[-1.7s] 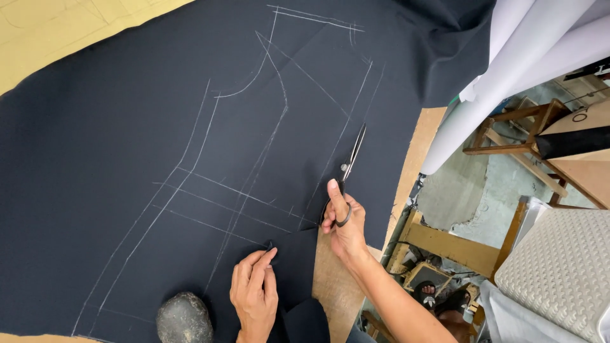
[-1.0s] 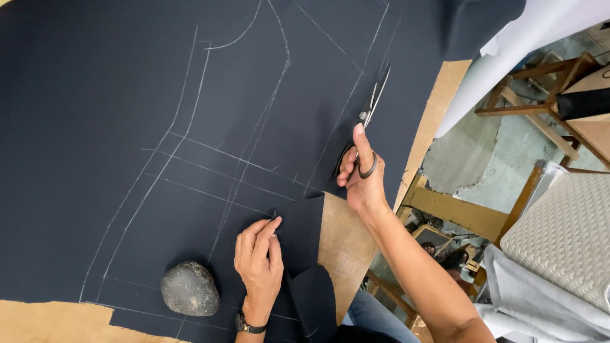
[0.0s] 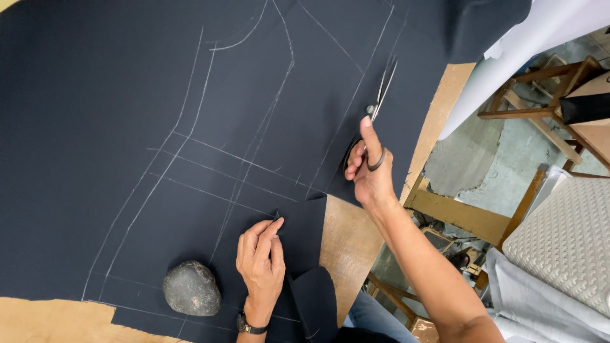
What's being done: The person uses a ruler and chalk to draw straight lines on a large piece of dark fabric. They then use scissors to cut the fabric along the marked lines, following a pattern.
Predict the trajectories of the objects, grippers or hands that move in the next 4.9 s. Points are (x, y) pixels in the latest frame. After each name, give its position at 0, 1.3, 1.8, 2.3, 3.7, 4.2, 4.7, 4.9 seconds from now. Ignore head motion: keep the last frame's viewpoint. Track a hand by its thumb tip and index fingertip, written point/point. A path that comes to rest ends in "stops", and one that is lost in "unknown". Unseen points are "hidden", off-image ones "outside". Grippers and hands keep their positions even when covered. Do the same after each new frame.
large metal tailor's scissors: (372, 113) (382, 88) (387, 77) (391, 72) (398, 71) (442, 75) (458, 42) (463, 35)
left hand: (268, 232)/(281, 221) (268, 231)/(281, 220) (267, 232)/(280, 220) (269, 231)/(281, 219) (271, 235)/(284, 227) (274, 237)/(285, 225) (408, 67)/(418, 35) (414, 32)/outside
right hand: (365, 120)/(361, 154) (372, 93)/(375, 126) (377, 80)/(378, 116) (382, 76)/(384, 112) (385, 75)/(388, 109) (458, 63)/(462, 100) (476, 41)/(495, 58) (481, 36)/(501, 47)

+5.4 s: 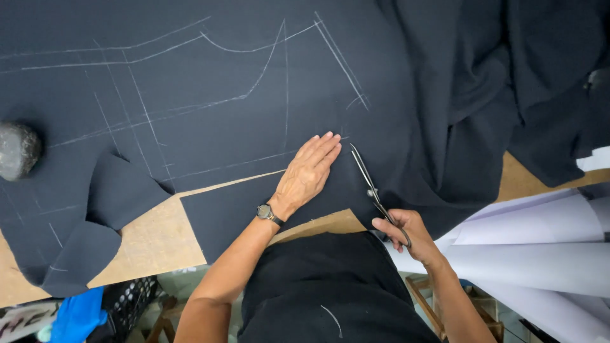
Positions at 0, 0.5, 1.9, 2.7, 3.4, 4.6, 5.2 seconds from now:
right hand: (373, 223)/(389, 235) (374, 222)/(392, 234) (368, 223)/(386, 235) (366, 222)/(383, 234) (363, 221)/(380, 234) stops

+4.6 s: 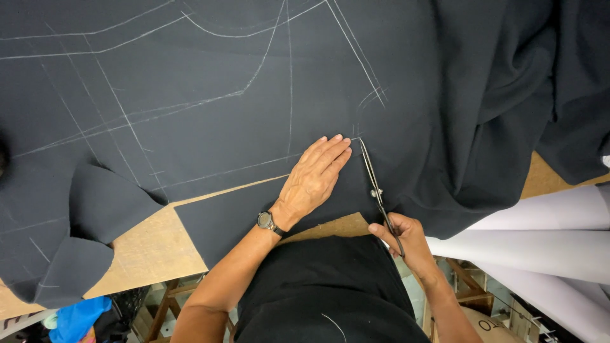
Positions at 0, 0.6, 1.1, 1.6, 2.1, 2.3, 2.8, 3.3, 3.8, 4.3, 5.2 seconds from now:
large metal tailor's scissors: (378, 194) (379, 194) (379, 194) (377, 195) (373, 196) (373, 195) (367, 192) (362, 190) (363, 189) (361, 189) (358, 184)
left hand: (340, 164)/(351, 150) (340, 164)/(350, 150) (334, 161)/(350, 150) (349, 184)/(347, 185) (348, 183)/(346, 186) (336, 158)/(349, 156) (339, 121)/(353, 105) (340, 122)/(356, 107) (341, 119)/(356, 104) stops
right hand: (369, 227)/(387, 240) (370, 226)/(388, 239) (370, 226)/(405, 237) (369, 225)/(390, 239) (364, 226)/(378, 241) (364, 226)/(377, 239) (357, 220)/(368, 235) (351, 221)/(361, 233) (351, 218)/(364, 235) (343, 219)/(363, 237) (337, 212)/(358, 232)

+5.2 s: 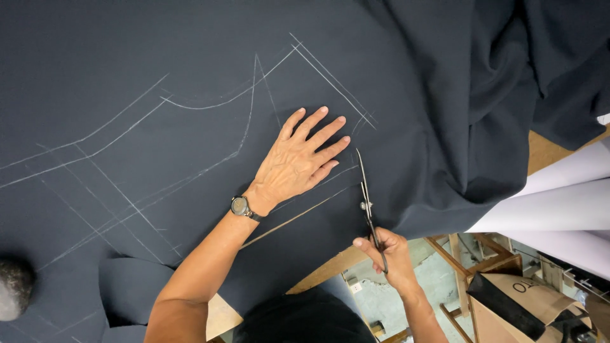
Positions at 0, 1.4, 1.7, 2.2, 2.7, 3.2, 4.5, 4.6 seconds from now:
large metal tailor's scissors: (368, 208) (354, 200) (351, 198) (349, 195) (341, 191) (342, 188) (331, 168) (330, 169)
left hand: (335, 158)/(348, 140) (334, 159)/(346, 133) (335, 158)/(345, 131) (334, 159)/(346, 130) (328, 151)/(343, 130) (328, 150)/(344, 132) (309, 149)/(347, 131) (317, 152)/(348, 129)
right hand: (355, 241)/(380, 255) (335, 231)/(357, 252) (334, 225)/(353, 248) (328, 224)/(346, 244) (324, 216)/(328, 243) (314, 206)/(321, 231) (312, 188)/(302, 211) (310, 188)/(301, 211)

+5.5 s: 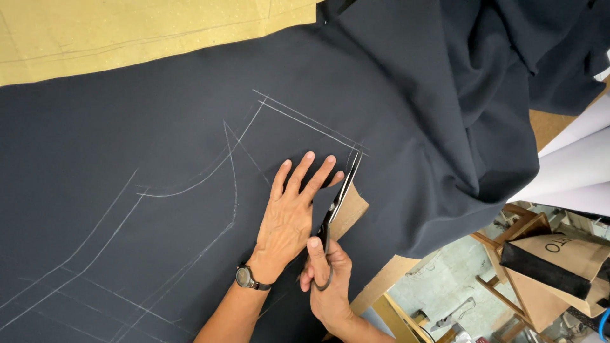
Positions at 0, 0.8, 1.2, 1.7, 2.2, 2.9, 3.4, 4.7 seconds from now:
large metal tailor's scissors: (332, 214) (378, 217) (404, 186) (410, 166) (408, 160) (408, 163) (398, 160) (380, 153)
left hand: (305, 203)/(339, 168) (336, 199)/(345, 177) (342, 191)/(346, 172) (352, 182)/(356, 158) (349, 182)/(353, 156) (343, 182)/(351, 159) stops
right hand: (314, 239)/(312, 265) (393, 241)/(401, 261) (425, 192)/(440, 215) (432, 191)/(457, 195) (432, 189)/(455, 189) (430, 196)/(460, 190) (419, 191)/(448, 187) (401, 184)/(428, 184)

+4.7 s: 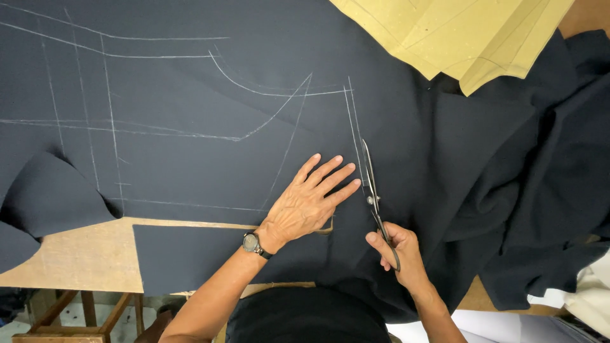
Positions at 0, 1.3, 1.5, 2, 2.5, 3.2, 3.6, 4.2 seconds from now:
large metal tailor's scissors: (374, 202) (371, 184) (371, 181) (370, 172) (369, 159) (368, 151) stops
right hand: (367, 233)/(382, 251) (358, 219)/(384, 234) (363, 214)/(380, 232) (357, 206)/(385, 222) (361, 191)/(383, 211) (359, 183)/(370, 201) (359, 185)/(381, 204) (358, 185)/(382, 204)

